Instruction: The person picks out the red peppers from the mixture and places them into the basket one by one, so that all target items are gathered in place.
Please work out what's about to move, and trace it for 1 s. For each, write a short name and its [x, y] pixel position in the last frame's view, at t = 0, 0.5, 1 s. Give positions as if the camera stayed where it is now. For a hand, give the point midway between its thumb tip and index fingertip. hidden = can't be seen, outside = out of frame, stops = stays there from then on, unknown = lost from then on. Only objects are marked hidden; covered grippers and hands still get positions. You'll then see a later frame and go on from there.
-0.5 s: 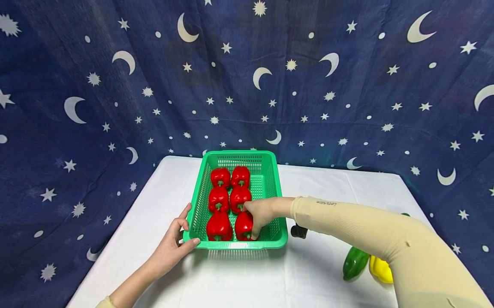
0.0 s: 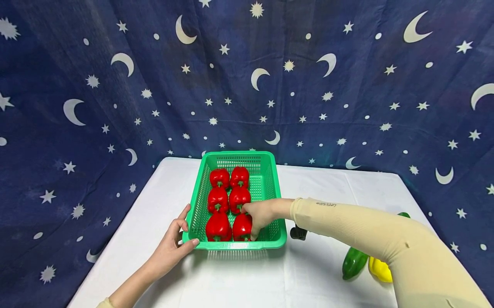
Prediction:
right hand: [247, 228] [250, 224] [262, 210]

